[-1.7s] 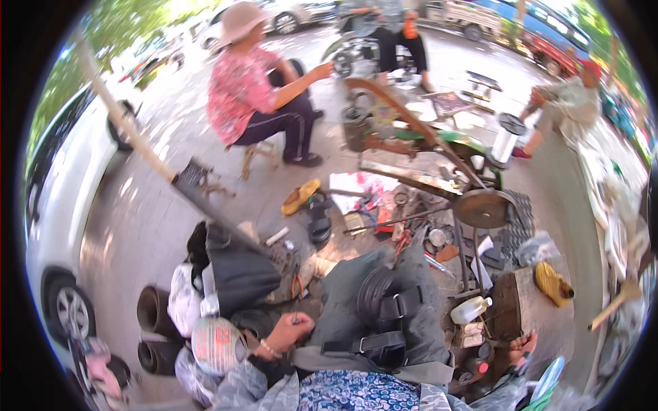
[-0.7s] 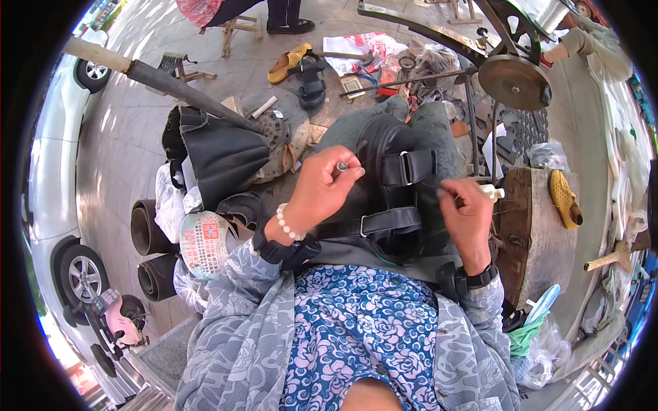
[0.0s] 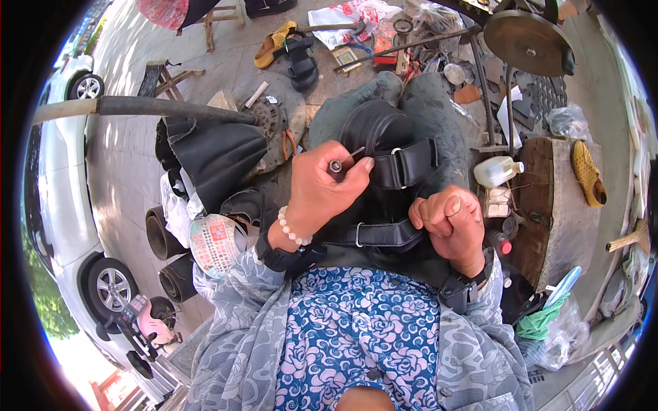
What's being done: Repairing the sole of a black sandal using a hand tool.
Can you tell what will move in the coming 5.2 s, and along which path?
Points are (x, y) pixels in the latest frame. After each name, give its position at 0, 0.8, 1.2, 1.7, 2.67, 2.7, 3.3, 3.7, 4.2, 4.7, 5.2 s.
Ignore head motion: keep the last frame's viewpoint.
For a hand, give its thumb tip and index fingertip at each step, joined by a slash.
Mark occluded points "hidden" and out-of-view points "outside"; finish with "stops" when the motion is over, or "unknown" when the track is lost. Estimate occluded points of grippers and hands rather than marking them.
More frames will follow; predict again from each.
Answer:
black strapped sandal: (385, 173) (384, 181) (389, 182) (394, 180) (395, 184) (394, 184) (390, 186) (386, 188) stops
metal stitching awl: (341, 161) (322, 170) (347, 172) (351, 169) (353, 170) (353, 169) (357, 168) (329, 178) (332, 181) (329, 179) (333, 184)
left hand: (367, 161)/(348, 173) (308, 196)/(318, 162) (330, 196)/(345, 171) (334, 193)/(348, 170) (316, 193)/(346, 173) (315, 193)/(346, 173) (326, 187)/(354, 166) (301, 203)/(344, 178) (301, 201)/(344, 178) (304, 194)/(337, 183) (313, 196)/(336, 189)
right hand: (457, 200)/(446, 224) (386, 135)/(365, 96) (386, 135)/(374, 104) (392, 139)/(375, 104) (392, 152)/(375, 112) (391, 153)/(374, 112) (390, 156)/(370, 112) (389, 159)/(350, 116) (392, 162)/(353, 117) (391, 167)/(351, 119) (388, 167)/(350, 120)

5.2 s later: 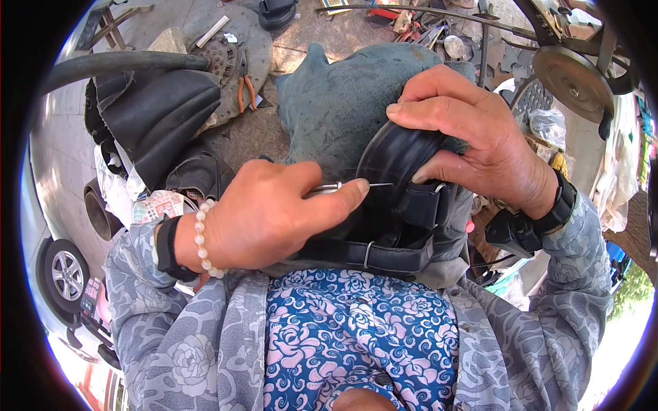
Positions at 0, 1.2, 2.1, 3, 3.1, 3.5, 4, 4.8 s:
black strapped sandal: (401, 197) (399, 200) (393, 197) (325, 161) (324, 162) (327, 159) (389, 199) (393, 220)
metal stitching awl: (339, 186) (340, 185) (372, 183) hidden hidden hidden (389, 217) (355, 240)
left hand: (311, 200)/(345, 194) (320, 204)/(357, 190) (346, 208)/(366, 189) (292, 139)/(300, 111) (293, 137)/(308, 105) (287, 144)/(303, 122) (351, 236)/(379, 217) (322, 276)/(343, 250)
right hand: (425, 184)/(396, 117) (418, 181)/(396, 117) (415, 174)/(392, 109) (411, 209)/(405, 150) (406, 211)/(405, 144) (407, 192)/(410, 124) (395, 203)/(395, 167) (408, 207)/(427, 185)

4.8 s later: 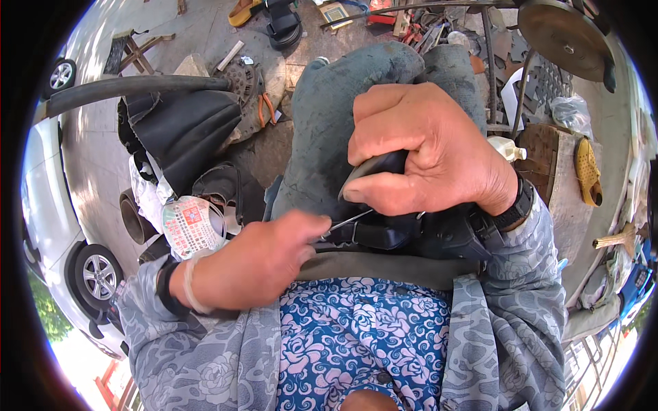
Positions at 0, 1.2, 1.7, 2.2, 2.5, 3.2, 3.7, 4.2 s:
black strapped sandal: (386, 211) (393, 160) (393, 160) (393, 160) (393, 160) (395, 163) (383, 161) (368, 167)
metal stitching awl: (337, 225) hidden hidden (160, 387) (349, 197) (367, 172) (355, 178) (333, 194)
left hand: (302, 259)/(325, 235) outside outside (236, 392)/(245, 383) (309, 221)/(338, 197) (315, 188)/(356, 171) (289, 202)/(344, 180) (284, 218)/(330, 198)

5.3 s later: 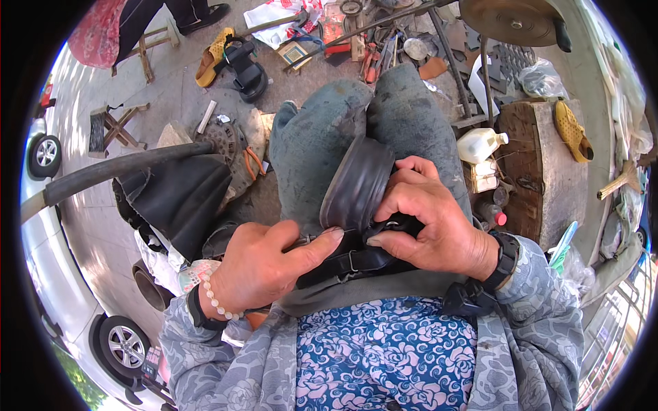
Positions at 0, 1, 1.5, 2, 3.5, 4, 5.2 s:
black strapped sandal: (357, 206) (346, 211) (358, 211) (357, 213) (328, 226) (336, 218) (320, 217)
metal stitching awl: (314, 237) (299, 246) (304, 245) (318, 254) hidden (309, 262) (299, 259)
left hand: (302, 256)/(337, 238) (281, 262)/(317, 251) (289, 259)/(319, 250) (297, 275)/(321, 257) (301, 285)/(314, 274) (305, 274)/(323, 266) (295, 261)/(296, 256)
right hand: (380, 242)/(385, 221) (373, 260)/(373, 234) (378, 254)/(382, 233) (375, 254)/(382, 238) (364, 279)/(356, 261) (363, 266)/(367, 243) (391, 265)/(370, 258)

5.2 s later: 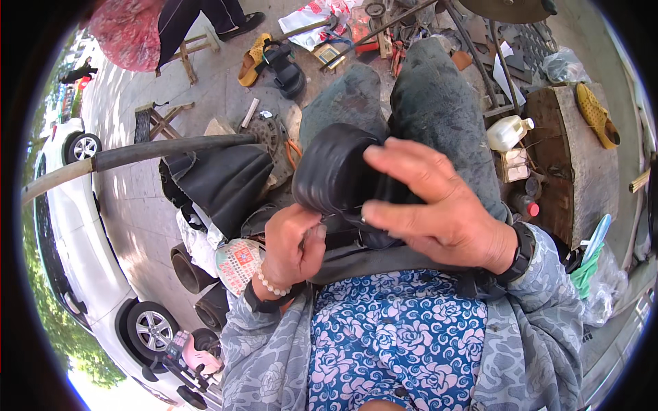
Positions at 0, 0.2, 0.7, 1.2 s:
black strapped sandal: (344, 183) (345, 188) (338, 186) (358, 178)
metal stitching awl: (323, 218) (304, 212) (295, 211) (323, 215)
left hand: (321, 222)/(319, 212) (305, 225)/(297, 211) (301, 216)/(293, 207) (327, 222)/(315, 215)
right hand: (405, 220)/(380, 202) (432, 208)/(418, 174) (546, 275)/(543, 278) (381, 193)/(382, 194)

